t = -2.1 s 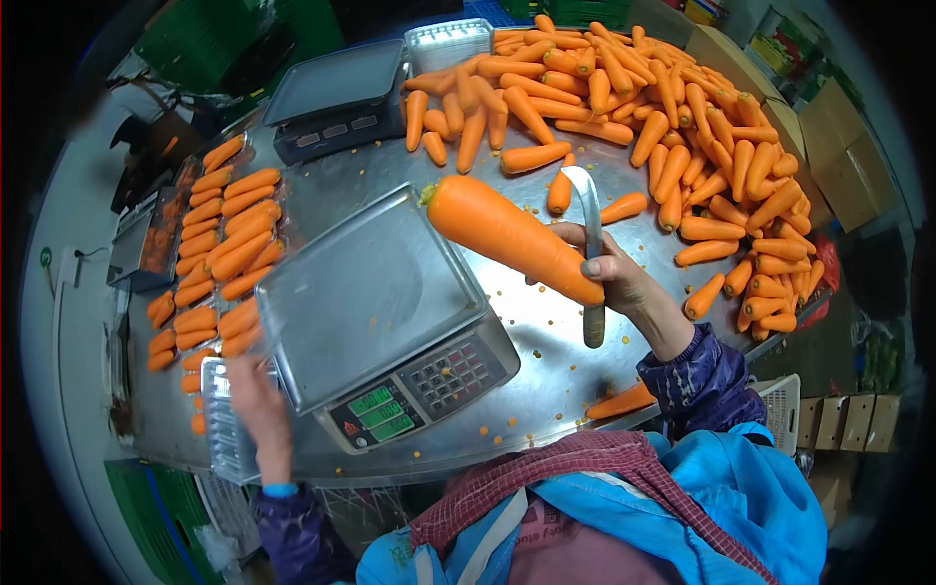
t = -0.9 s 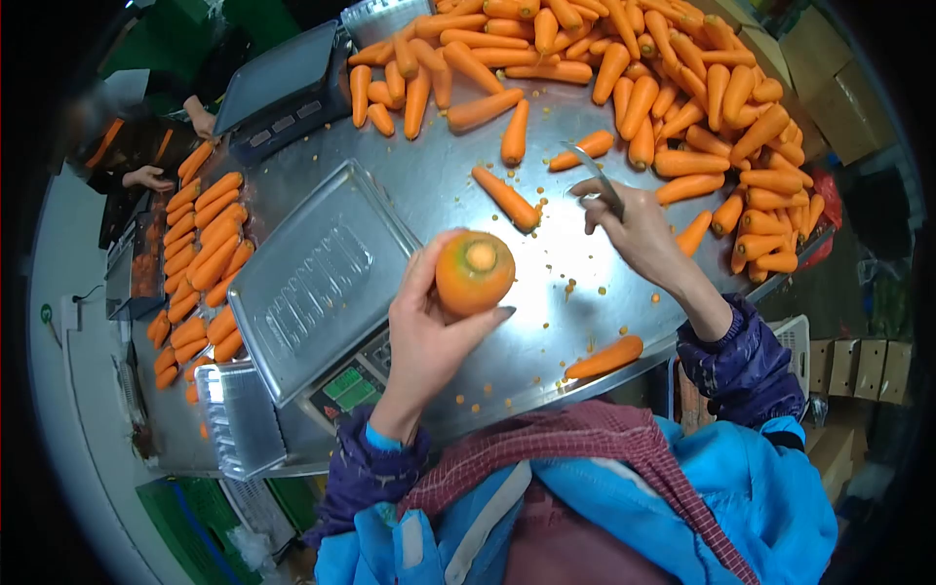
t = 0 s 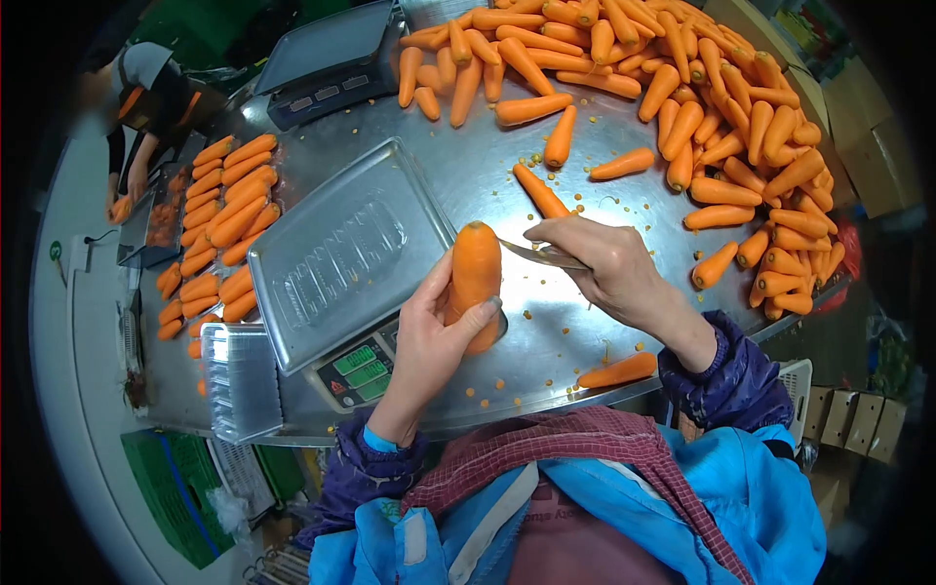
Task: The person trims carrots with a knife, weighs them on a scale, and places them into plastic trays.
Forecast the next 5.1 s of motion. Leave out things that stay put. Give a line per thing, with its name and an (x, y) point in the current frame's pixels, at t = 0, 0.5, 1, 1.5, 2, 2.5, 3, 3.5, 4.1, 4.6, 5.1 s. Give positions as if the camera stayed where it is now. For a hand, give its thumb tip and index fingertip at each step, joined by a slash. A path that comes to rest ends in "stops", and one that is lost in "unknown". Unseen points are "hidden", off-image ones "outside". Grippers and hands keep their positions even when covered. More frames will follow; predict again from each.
curved knife: (563, 259) (534, 261) (611, 208) (571, 217) (495, 235) (501, 240) (542, 181) (498, 123) (415, 98) (503, 49) (577, 200)
carrot: (474, 285) (462, 286) (472, 280) (371, 242) (413, 241) (427, 247) (408, 238) (358, 250) (350, 244) (334, 238) (334, 238)
carrot: (408, 76) (408, 76) (408, 76) (408, 76) (408, 76) (408, 76) (408, 76) (408, 76) (404, 68) (416, 54) (450, 183)
left hand: (496, 301)/(472, 244) (482, 315)/(454, 253) (483, 306)/(461, 242) (378, 269)/(357, 216) (418, 259)/(393, 207) (434, 264)/(408, 211) (412, 256)/(385, 201) (354, 263)/(342, 217) (325, 235)/(322, 221) (368, 233)/(360, 204) (385, 196)/(405, 180)
right hand: (551, 256)/(537, 233) (532, 240)/(513, 222) (602, 207)/(587, 182) (558, 220)/(543, 212) (493, 213)/(483, 198) (502, 213)/(493, 199) (531, 182)/(526, 169) (481, 130)/(486, 128) (401, 101)/(404, 100) (466, 48)/(461, 38) (559, 161)/(542, 187)

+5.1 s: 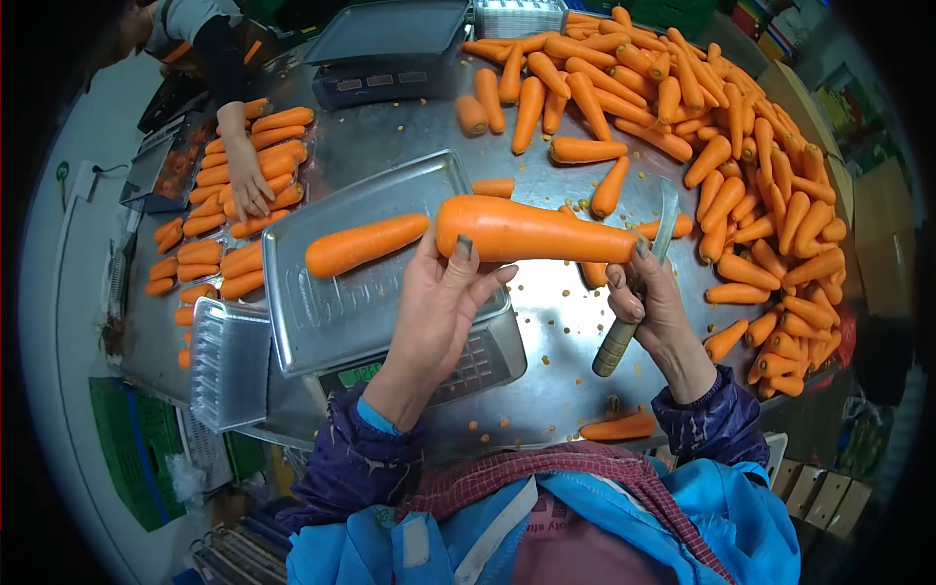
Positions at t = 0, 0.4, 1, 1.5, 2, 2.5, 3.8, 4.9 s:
curved knife: (646, 278) (652, 320) (717, 329) (797, 360) (788, 510) (731, 287) (704, 375) (710, 320)
carrot: (532, 233) (533, 272) (627, 296) (749, 360) (759, 511) hidden hidden hidden
carrot: (712, 238) (712, 238) (712, 238) (712, 238) (712, 238) (712, 238) (596, 310) (556, 322)
left hand: (466, 232)/(480, 213) (488, 269)/(483, 241) (549, 273)/(558, 265) (610, 314)/(609, 291) (672, 327)/(669, 311) (655, 323)/(651, 307) (640, 326)/(635, 295) (601, 340)/(598, 313)
right hand: (642, 237)/(613, 253) (644, 285)/(611, 285) (709, 301)/(673, 293) (787, 343)/(769, 344) (779, 505)/(776, 510) (725, 293)/(739, 277) (677, 400)/(659, 332) (711, 333)/(710, 312)

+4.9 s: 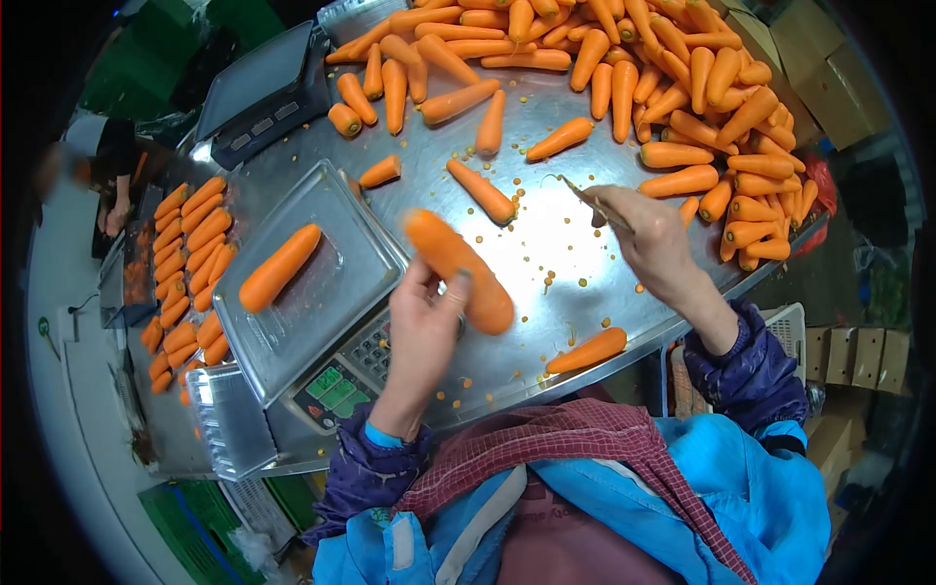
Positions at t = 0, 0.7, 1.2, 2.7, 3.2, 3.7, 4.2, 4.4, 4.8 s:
curved knife: (597, 203) (584, 240) (570, 248) (398, 294) (410, 279) (380, 298) (370, 324) (378, 345) (346, 284)
carrot: (461, 271) (503, 249) (442, 263) (322, 307) (341, 284) (324, 309) (320, 363) (333, 368) (300, 347)
left hand: (459, 270)/(459, 245) (456, 241)/(500, 228) (419, 268)/(409, 224) (299, 360)/(271, 306) (268, 433)/(237, 429) (311, 462)/(274, 463) (312, 382)/(275, 355) (307, 356)/(312, 348) (237, 342)/(259, 335)
right hand: (607, 217)/(590, 195) (582, 205)/(571, 170) (550, 227)/(514, 248) (362, 340)/(352, 269) (368, 320)/(370, 252) (350, 338)/(351, 269) (360, 370)/(329, 319) (374, 382)/(329, 339) (345, 342)/(314, 297)

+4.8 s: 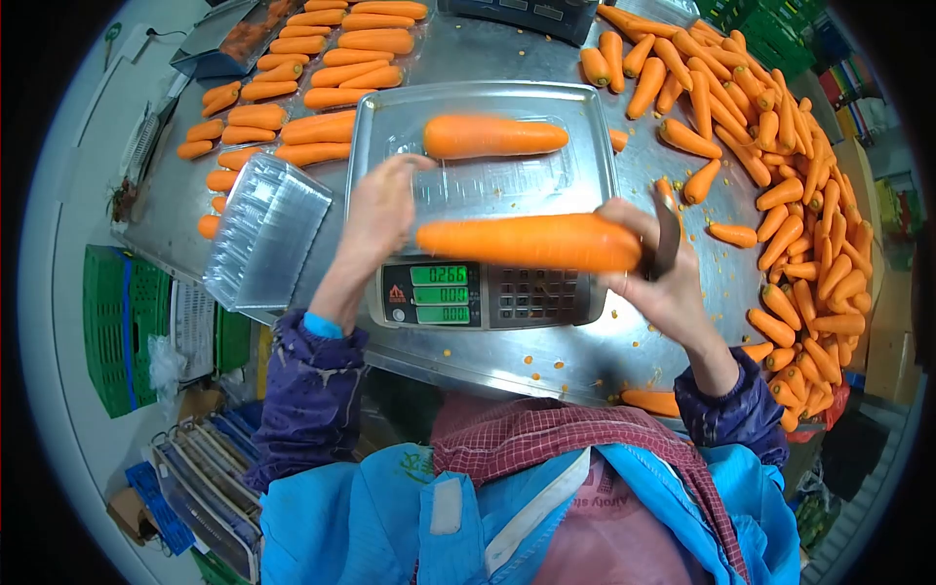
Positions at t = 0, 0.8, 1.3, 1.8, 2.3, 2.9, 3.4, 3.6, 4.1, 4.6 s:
curved knife: (664, 241) (713, 234) (669, 219) (608, 182) (583, 134) (657, 177) (662, 203) (663, 236) (691, 290) (682, 299)
carrot: (494, 137) (494, 137) (517, 131) (503, 135) (458, 50) (386, 5) (364, 14) stops
carrot: (532, 241) (496, 169) (511, 166) (511, 172) (456, 79) (382, 23) (372, 26) stops
clear plastic tray: (483, 158) (478, 160) (486, 158) (486, 153) (436, 74) (381, 17) (369, 22) stops
clear plastic tray: hidden hidden hidden hidden hidden hidden (283, 212) (283, 212) (271, 232) (267, 236)
left hand: (419, 169)/(439, 181) (379, 160)/(378, 142) (482, 202)/(526, 101) (480, 195)/(541, 122) (426, 102)/(472, 32) (354, 41)/(372, 1) (323, 59)/(322, 36) (252, 164)/(248, 166) (258, 268)/(243, 255) (245, 269)/(241, 271)
right hand: (600, 279)/(605, 216) (680, 212)/(676, 200) (629, 208)/(627, 190) (567, 166)/(584, 153) (540, 125)/(544, 115) (623, 163)/(623, 163) (631, 188)/(621, 180) (636, 224)/(621, 212) (672, 282)/(652, 264) (665, 288)/(646, 275)

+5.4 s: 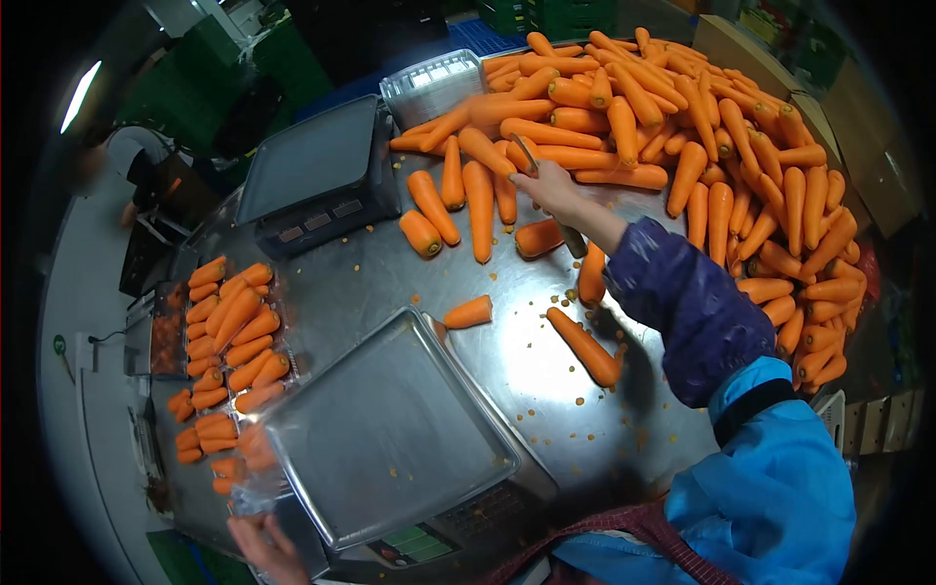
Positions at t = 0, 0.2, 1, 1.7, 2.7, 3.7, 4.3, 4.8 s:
curved knife: (550, 196) (531, 182) (642, 408) (670, 447) (680, 429) (640, 401) (573, 181) (612, 220)
carrot: (486, 152) (483, 151) (555, 385) (601, 460) (551, 416) (496, 447) (366, 431) (360, 428)
carrot: (524, 158) (524, 158) (524, 158) (524, 158) (524, 158) (524, 158) (536, 167) (535, 205)
clear plastic tray: (266, 453) (376, 425) stops
left hand: (269, 519)/(266, 521) (361, 493)/(350, 485) (555, 430)/(502, 353) (625, 482)/(614, 431) (491, 435)/(530, 420) (459, 498)/(438, 451) (359, 472)/(334, 445) (402, 442)/(396, 415)
right hand: (511, 181)/(524, 181) (500, 167)/(511, 168) (614, 416)/(589, 398) (667, 434)/(656, 416) (675, 412)/(676, 391) (606, 418)/(582, 393) (559, 201)/(572, 184) (574, 247)/(562, 215)

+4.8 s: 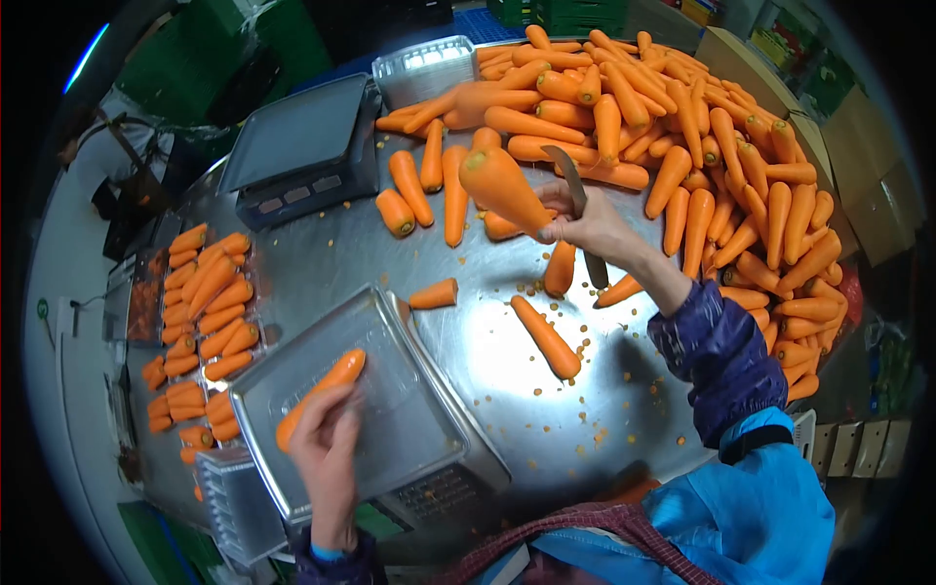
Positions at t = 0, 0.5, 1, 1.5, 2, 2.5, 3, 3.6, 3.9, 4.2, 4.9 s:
curved knife: (581, 212) (642, 355) (585, 468) (655, 450) (788, 462) (663, 193) (656, 247) (798, 474) (817, 475) (809, 421) (767, 372)
carrot: (506, 192) (501, 447) (508, 484) (566, 455) (775, 504) hidden hidden hidden hidden hidden hidden
carrot: (607, 129) (607, 129) (607, 129) (607, 129) (607, 129) (607, 129) (607, 175) (841, 397) (824, 500) hidden hidden
left hand: (352, 414)/(348, 387) (522, 466)/(513, 408) (531, 514)/(508, 453) (584, 485)/(565, 429) (617, 465)/(620, 424) (563, 429)/(564, 399) (556, 427)/(558, 399) (619, 480)/(629, 454) (624, 490)/(636, 467) (628, 484)/(636, 459) (661, 464)/(664, 441)
right hand: (539, 236)/(532, 204) (584, 391)/(572, 347) (583, 448)/(564, 439) (617, 480)/(600, 419) (779, 477)/(779, 467) (629, 175)/(639, 182) (630, 223)/(622, 209) (817, 447)/(817, 428) (833, 448)/(834, 440) (802, 412)/(809, 399) (751, 367)/(752, 354)

